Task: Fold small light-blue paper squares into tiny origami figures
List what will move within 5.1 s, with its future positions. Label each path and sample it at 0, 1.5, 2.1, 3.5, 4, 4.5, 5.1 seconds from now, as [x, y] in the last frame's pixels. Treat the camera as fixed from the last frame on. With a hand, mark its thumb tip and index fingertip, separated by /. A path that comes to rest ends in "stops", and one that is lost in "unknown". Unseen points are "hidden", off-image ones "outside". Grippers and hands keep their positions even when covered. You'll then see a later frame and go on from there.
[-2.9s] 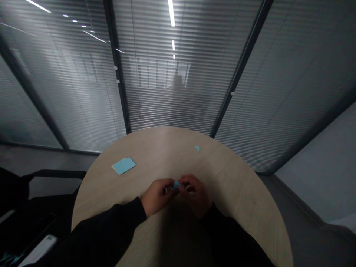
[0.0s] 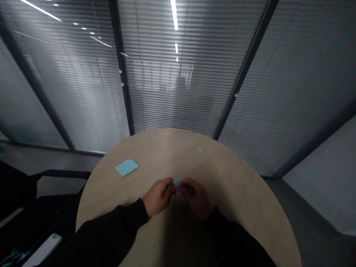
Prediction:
right hand: [180, 187]/[179, 188] [182, 184]/[182, 188] [181, 187]/[181, 187] [183, 186]/[181, 181] [183, 187]/[184, 186] [184, 187]/[183, 187] [184, 192]/[179, 192]

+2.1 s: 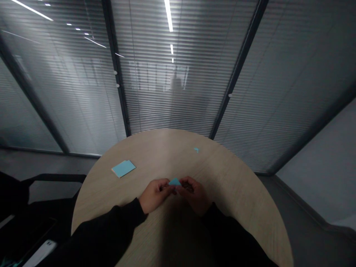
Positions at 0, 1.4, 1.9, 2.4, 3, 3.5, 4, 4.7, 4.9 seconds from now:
folded light-blue paper: [175, 182] [175, 183] [176, 186] stops
left hand: [176, 187]/[175, 194] [175, 182]/[172, 186] [175, 183]/[175, 188] stops

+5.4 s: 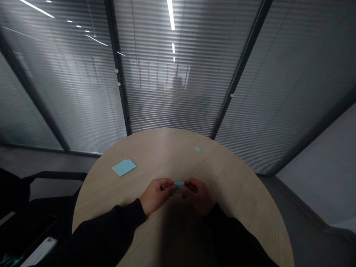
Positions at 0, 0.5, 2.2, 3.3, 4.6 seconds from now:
left hand: [179, 187]/[176, 189] [179, 186]/[179, 191] [176, 181]/[174, 189] stops
right hand: [180, 186]/[182, 188] [180, 187]/[183, 189] [183, 180]/[180, 190] [181, 186]/[181, 182] [180, 187]/[178, 187]

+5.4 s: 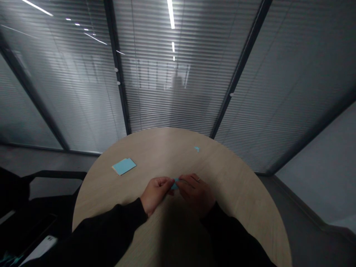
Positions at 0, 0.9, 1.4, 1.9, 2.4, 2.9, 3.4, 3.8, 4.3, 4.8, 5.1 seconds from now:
folded light-blue paper: [175, 184] [178, 185] [180, 183] [178, 178] [179, 177] [179, 178] [179, 178] [180, 179] [179, 180] stops
left hand: [176, 179]/[176, 188] [177, 181]/[178, 188] [178, 182]/[178, 186] [176, 184]/[177, 180] [176, 185]/[175, 183] [177, 184]/[173, 184] [178, 184]/[174, 181] [178, 183]/[176, 188] stops
right hand: [180, 185]/[175, 185] [177, 185]/[182, 190] [179, 186]/[181, 188] [181, 184]/[180, 183] [182, 185]/[180, 185] [181, 183]/[183, 183] [181, 182]/[184, 183] [181, 182]/[187, 183] [178, 184]/[188, 183] [179, 185]/[189, 185] [178, 186]/[184, 183]

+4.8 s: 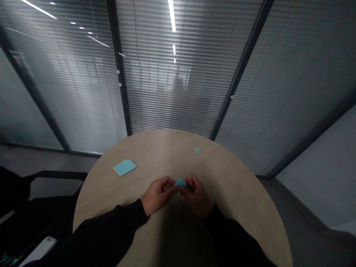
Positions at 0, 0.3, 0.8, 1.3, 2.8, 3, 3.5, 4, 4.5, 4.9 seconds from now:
left hand: [179, 186]/[176, 189] [179, 186]/[175, 191] [179, 187]/[176, 190] [178, 184]/[178, 186] [174, 180]/[174, 184] stops
right hand: [179, 187]/[189, 187] [178, 187]/[184, 185] [180, 184]/[181, 182] [180, 182]/[181, 179] [178, 185]/[175, 186] [178, 185]/[175, 185] [178, 190]/[172, 188] [178, 192]/[172, 189] [178, 187]/[176, 189] [181, 180]/[180, 180]

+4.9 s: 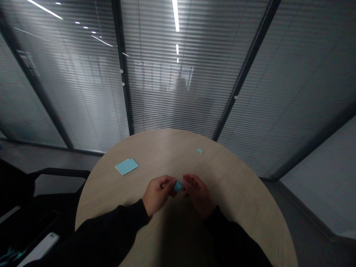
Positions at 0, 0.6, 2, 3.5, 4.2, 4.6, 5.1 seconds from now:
right hand: [184, 181]/[183, 181] [179, 187]/[180, 190] [178, 187]/[180, 190] [180, 190]/[175, 187] [178, 185]/[178, 186] [177, 187]/[181, 195] [178, 185]/[178, 189]

